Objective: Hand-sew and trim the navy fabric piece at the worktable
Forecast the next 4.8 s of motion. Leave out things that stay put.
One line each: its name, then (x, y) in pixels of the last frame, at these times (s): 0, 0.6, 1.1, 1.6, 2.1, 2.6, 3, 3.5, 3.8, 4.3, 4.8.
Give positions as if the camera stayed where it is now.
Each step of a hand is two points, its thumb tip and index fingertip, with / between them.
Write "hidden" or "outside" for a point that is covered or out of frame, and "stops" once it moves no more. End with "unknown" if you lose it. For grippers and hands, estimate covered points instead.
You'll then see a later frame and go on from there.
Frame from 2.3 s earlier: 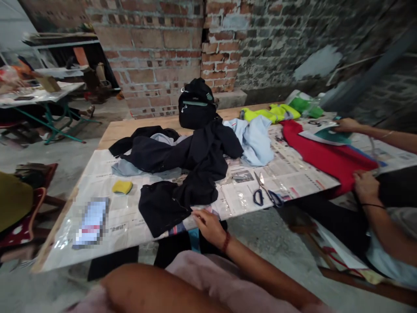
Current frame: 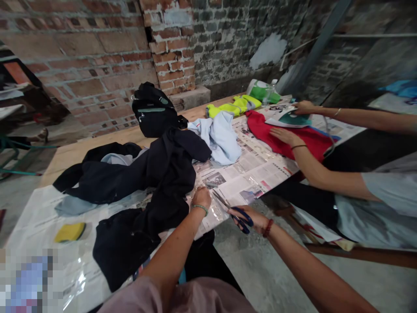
dark blue-handled scissors: (233, 213) (225, 209) (220, 209) (224, 206) stops
yellow sponge: (70, 232) (70, 232) (70, 232) (70, 232) (70, 238) (104, 216) (192, 212) (215, 172) (214, 172) (214, 171) (228, 170)
left hand: (207, 192)/(210, 194) (205, 193)/(208, 194) (201, 205)/(205, 205) unknown
right hand: (229, 209)/(233, 217) (222, 210)/(226, 215) (220, 214)/(222, 209) (231, 209)/(228, 205) (204, 241)/(202, 234) (192, 240)/(189, 240) (196, 210)/(195, 209) (222, 171)/(221, 175) (212, 185)/(215, 181) (209, 181)/(211, 178) (222, 180)/(225, 177)

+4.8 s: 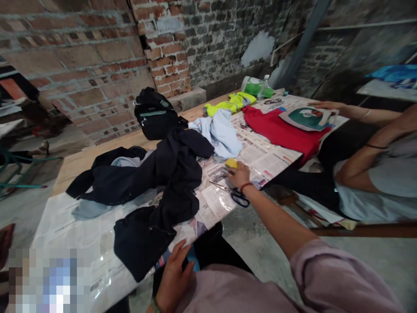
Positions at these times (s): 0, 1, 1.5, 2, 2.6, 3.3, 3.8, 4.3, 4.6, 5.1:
yellow sponge: (231, 163) (242, 170) stops
left hand: (190, 261)/(193, 245) (195, 263)/(197, 249) (192, 283)/(194, 265) (184, 296)/(188, 279) (190, 288)/(193, 277) (205, 259)/(208, 253) (216, 254)/(217, 254) (200, 250)/(198, 251) (196, 250)/(194, 251) (198, 253)/(196, 253)
right hand: (227, 173)/(228, 170) (254, 192)/(252, 190) (225, 219)/(221, 219) (218, 241)/(220, 245) (225, 219)/(225, 222) (219, 246)/(216, 245) (214, 262)/(212, 272) (214, 269)/(211, 278) (227, 266)/(225, 273) (235, 262)/(234, 269)

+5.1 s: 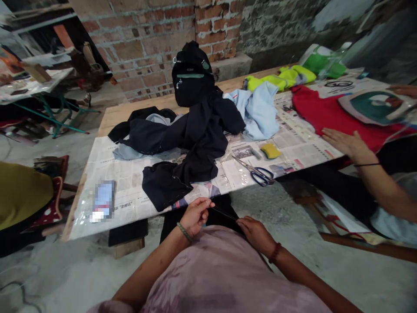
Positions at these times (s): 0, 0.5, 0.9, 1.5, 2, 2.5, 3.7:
needle and thread: (224, 214) (227, 216) (217, 207) (214, 205) (212, 207) (216, 212) (219, 211)
left hand: (211, 201)/(208, 202) (212, 202)/(210, 204) (214, 203)/(213, 204) (207, 203)/(206, 204) (193, 202)/(191, 204) (209, 213)/(207, 200) (209, 219)/(209, 223)
right hand: (239, 222)/(235, 227) (243, 224)/(241, 232) (220, 215)/(218, 196) (218, 206)/(220, 209) (224, 208)/(226, 210) (223, 212)/(224, 214) (227, 204)/(227, 206)

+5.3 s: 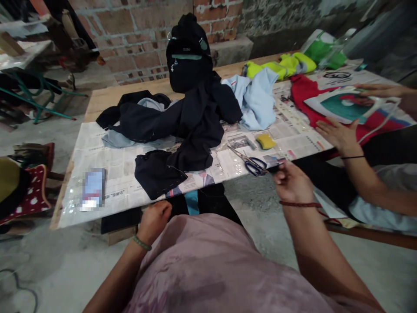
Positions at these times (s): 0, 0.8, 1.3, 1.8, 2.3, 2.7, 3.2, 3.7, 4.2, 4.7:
right hand: (282, 163)/(284, 166) (197, 206)/(199, 211) (204, 206)/(206, 210) (203, 206)/(205, 211) (204, 204)/(207, 207) (205, 205)/(205, 202) (206, 205)/(206, 202) (206, 204)/(206, 203) (207, 202)/(204, 204) (204, 211)/(203, 213)

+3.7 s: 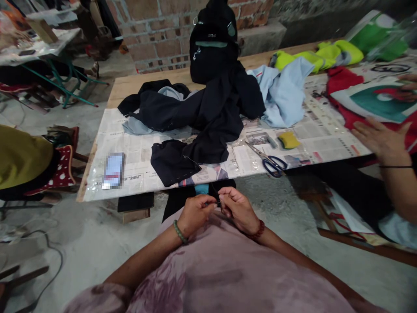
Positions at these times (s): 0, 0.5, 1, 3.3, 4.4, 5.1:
left hand: (215, 205)/(218, 203) (212, 201)/(215, 205) (212, 203)/(216, 207) (205, 270)/(210, 267) (221, 207)/(220, 211) (211, 199)/(215, 200)
right hand: (220, 195)/(220, 194) (222, 193)/(217, 195) (217, 202)/(216, 203) (226, 193)/(225, 197) (223, 204)/(222, 207) (217, 200)/(218, 203)

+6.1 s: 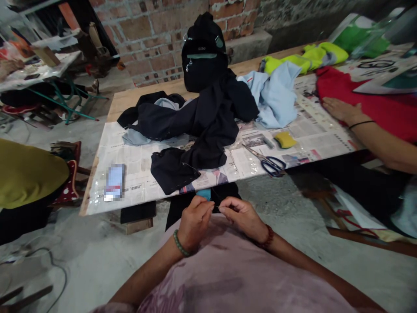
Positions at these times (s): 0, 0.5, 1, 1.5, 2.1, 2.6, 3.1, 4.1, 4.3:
left hand: (211, 207)/(217, 204) (211, 208)/(215, 208) (213, 210)/(213, 211) (214, 210)/(213, 211) (207, 204)/(206, 205) (207, 203)/(205, 203) (207, 201)/(208, 202) (217, 213)/(220, 211) (215, 207)/(218, 210)
right hand: (220, 209)/(221, 211) (220, 209)/(220, 211) (219, 210)/(220, 212) (218, 210)/(220, 214) (225, 205)/(226, 209) (229, 201)/(231, 204) (230, 202)/(231, 205) (226, 197)/(228, 200) (227, 197)/(229, 200)

